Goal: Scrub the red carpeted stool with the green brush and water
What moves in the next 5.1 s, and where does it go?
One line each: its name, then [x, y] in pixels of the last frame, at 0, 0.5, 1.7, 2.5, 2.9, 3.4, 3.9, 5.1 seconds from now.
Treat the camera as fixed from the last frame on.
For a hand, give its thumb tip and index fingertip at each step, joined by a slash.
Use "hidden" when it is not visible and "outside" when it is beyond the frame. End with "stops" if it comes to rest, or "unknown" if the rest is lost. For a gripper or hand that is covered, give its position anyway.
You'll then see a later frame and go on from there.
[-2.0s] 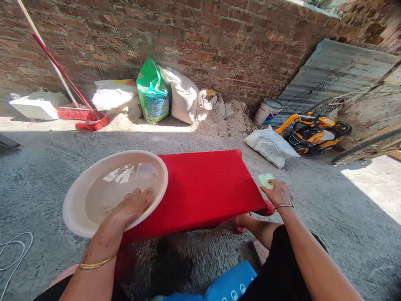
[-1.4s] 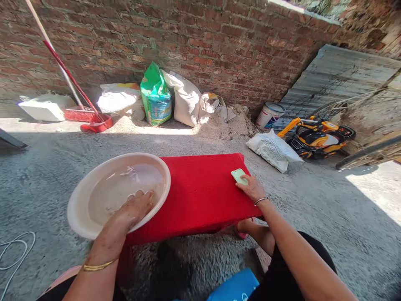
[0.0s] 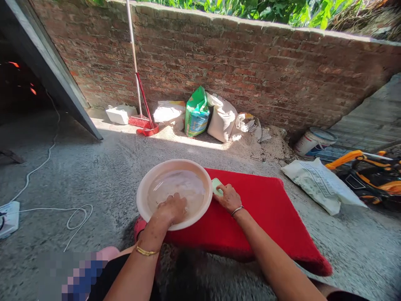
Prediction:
light green scrub brush: [217, 187] [299, 203] [263, 174] [264, 172] [254, 175] [241, 182] [308, 202] [296, 203]
left hand: [184, 210]/[184, 206] [186, 210]/[188, 203] [186, 209]/[188, 200] [185, 208]/[187, 201] [186, 207]/[187, 200] [185, 206]/[187, 200] [186, 204]/[186, 199] [184, 202]/[183, 197]
right hand: [215, 194]/[218, 189] [290, 203]/[297, 203] [254, 175]/[256, 173] [260, 172]/[262, 175] [251, 182]/[254, 178] [239, 188]/[240, 182] [300, 205]/[307, 205] [291, 207]/[294, 204]

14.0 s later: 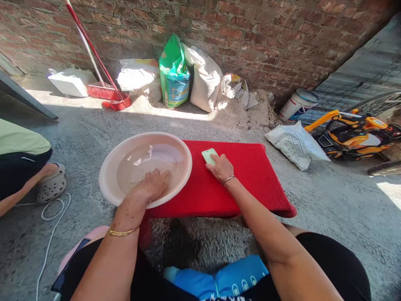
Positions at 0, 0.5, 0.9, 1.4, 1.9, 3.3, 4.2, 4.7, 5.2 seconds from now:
light green scrub brush: [211, 157] [278, 161] [209, 144] [214, 139] hidden [235, 157] [259, 162] [218, 173] [234, 174]
right hand: [207, 164]/[211, 155] [268, 163]/[277, 159] [204, 149]/[210, 144] [210, 145]/[214, 140] unknown

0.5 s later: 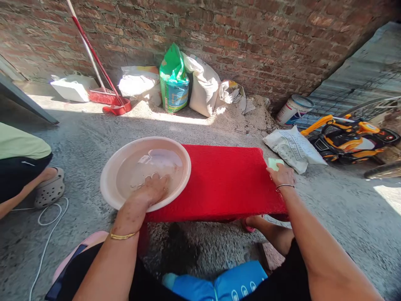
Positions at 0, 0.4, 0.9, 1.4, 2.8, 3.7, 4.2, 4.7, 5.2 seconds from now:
light green scrub brush: [275, 165] [207, 148] [212, 143] hidden [233, 160] [256, 165] [216, 177] [233, 177] [258, 165]
right hand: [266, 166]/[274, 163] [203, 153]/[208, 148] [209, 149]/[213, 144] unknown

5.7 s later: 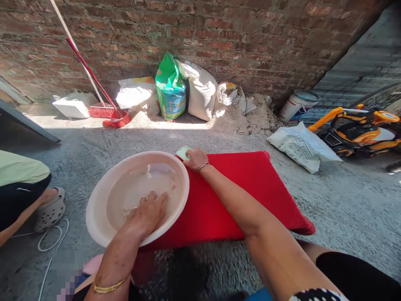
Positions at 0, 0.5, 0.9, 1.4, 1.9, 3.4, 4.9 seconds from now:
light green scrub brush: [184, 154] [271, 152] [224, 157] [221, 158] [285, 164] [199, 193] [213, 208]
right hand: [185, 160]/[187, 155] [267, 154]/[271, 154] [222, 164]/[227, 160] [219, 166]/[222, 160] [275, 167]/[279, 167] [195, 201]/[201, 194] [212, 221]/[215, 211]

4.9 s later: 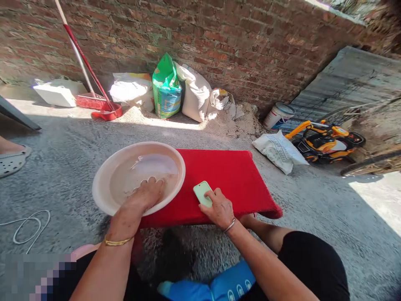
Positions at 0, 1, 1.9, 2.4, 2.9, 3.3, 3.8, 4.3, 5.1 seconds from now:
light green scrub brush: [204, 194] [192, 187] [205, 211] [227, 209] [207, 198] [192, 190] [201, 182] [219, 177] [188, 173]
right hand: [202, 205]/[205, 197] [189, 197]/[193, 189] [205, 222]/[207, 214] [224, 220]/[225, 212] unknown

